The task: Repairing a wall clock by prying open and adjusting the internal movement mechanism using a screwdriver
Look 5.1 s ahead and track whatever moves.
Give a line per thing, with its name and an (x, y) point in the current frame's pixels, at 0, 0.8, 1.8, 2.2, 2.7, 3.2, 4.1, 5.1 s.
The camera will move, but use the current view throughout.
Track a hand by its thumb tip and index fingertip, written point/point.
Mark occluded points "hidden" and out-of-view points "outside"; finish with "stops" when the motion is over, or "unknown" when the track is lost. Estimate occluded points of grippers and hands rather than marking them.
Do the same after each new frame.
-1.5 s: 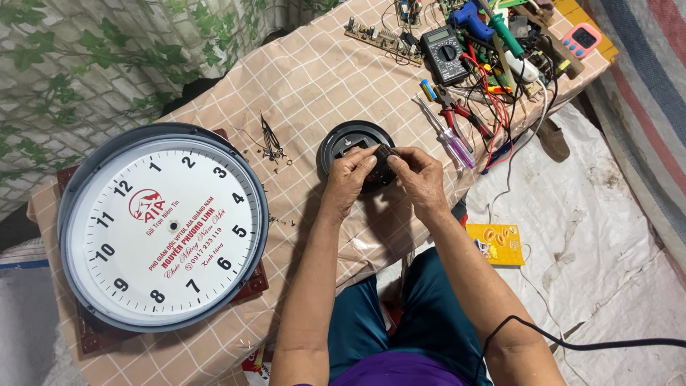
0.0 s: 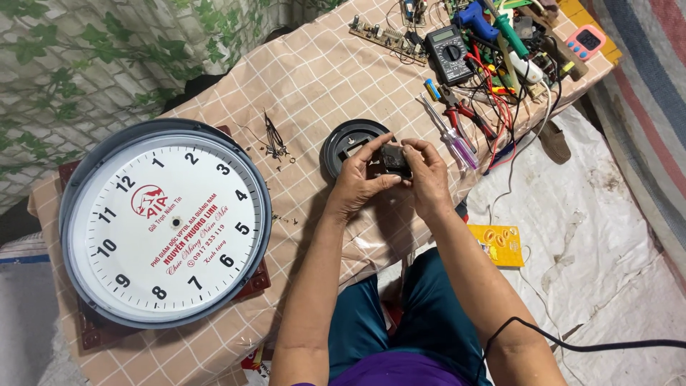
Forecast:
small black clock movement: (393, 160) (398, 159) (398, 162) (395, 161) (394, 162) (391, 164) (384, 160) (375, 164)
left hand: (402, 185)/(390, 135) (408, 186)/(399, 140) (403, 185)/(395, 139) (403, 184)/(394, 139) (403, 185)/(394, 139) (388, 159)/(389, 137) (377, 155)/(376, 138) (369, 155)/(377, 139)
right hand: (406, 145)/(404, 141) (404, 163)/(402, 145) (402, 167)/(401, 147) (399, 170)/(401, 149) (397, 170)/(399, 149) (390, 173)/(396, 145) (403, 159)/(401, 151) (392, 167)/(392, 150)

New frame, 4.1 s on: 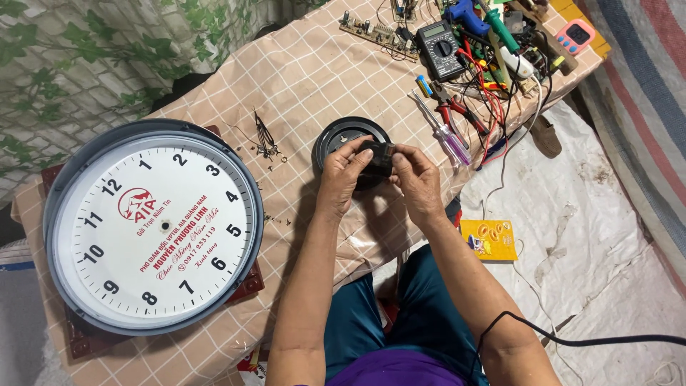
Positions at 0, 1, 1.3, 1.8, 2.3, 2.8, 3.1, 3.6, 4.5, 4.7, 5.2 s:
small black clock movement: (377, 158) (369, 163) (367, 163) (367, 164) (369, 164) (368, 168) (368, 171) (373, 169) (372, 159) stops
left hand: (370, 153)/(369, 136) (361, 153)/(370, 137) (365, 153)/(370, 141) (365, 155)/(370, 144) (369, 155)/(372, 142) (364, 155)/(375, 146) (366, 151)/(383, 152) (372, 163)/(381, 161) (390, 179)/(380, 143) (395, 183)/(380, 130) (376, 161)/(372, 139)
right hand: (396, 157)/(395, 148) (385, 166)/(385, 148) (380, 167)/(382, 149) (377, 169)/(379, 153) (380, 170)/(382, 153) (376, 171)/(380, 143) (376, 171)/(375, 152) (370, 179)/(373, 150) (390, 168)/(386, 146) (392, 158)/(388, 150) (393, 157)/(387, 150)

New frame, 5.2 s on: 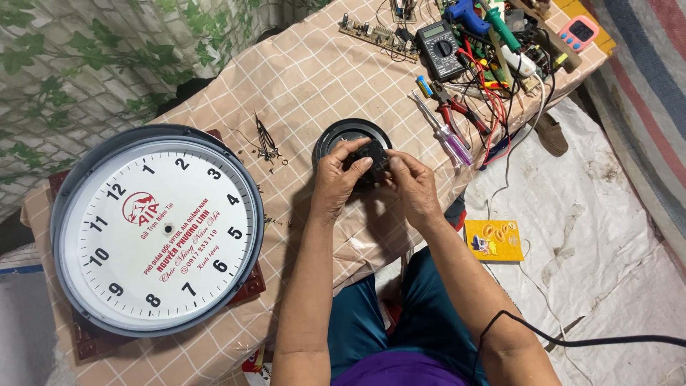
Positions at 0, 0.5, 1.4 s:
small black clock movement: (371, 160) (374, 158) (390, 147)
left hand: (375, 163)/(370, 141) (367, 154)/(371, 141) (358, 155)/(351, 128)
right hand: (393, 159)/(387, 152) (383, 168)/(385, 157) (395, 153)/(406, 130)

